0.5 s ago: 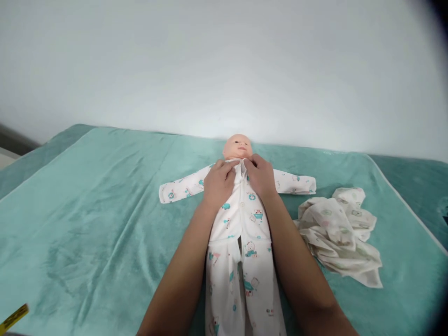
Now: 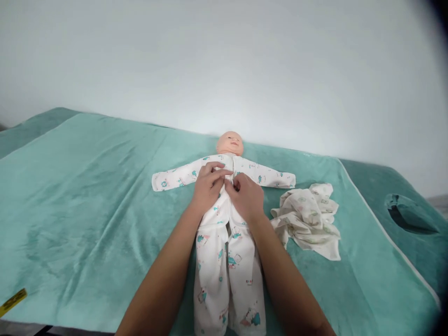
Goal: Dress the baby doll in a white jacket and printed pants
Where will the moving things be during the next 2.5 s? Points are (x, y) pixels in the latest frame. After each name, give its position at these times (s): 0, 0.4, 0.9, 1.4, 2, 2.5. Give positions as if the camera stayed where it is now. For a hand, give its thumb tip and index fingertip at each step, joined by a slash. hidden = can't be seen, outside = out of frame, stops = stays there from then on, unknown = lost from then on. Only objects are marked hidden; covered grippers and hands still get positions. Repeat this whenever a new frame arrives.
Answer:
left hand: (221, 178)/(233, 177) (223, 178)/(235, 176) (224, 178)/(236, 178) (230, 192)/(234, 190) (231, 195)/(233, 196) (234, 190)/(235, 192)
right hand: (229, 182)/(236, 190) (238, 183)/(241, 191) (239, 180)/(238, 186) (227, 200)/(241, 207) (240, 203)/(243, 210) (240, 194)/(238, 199)

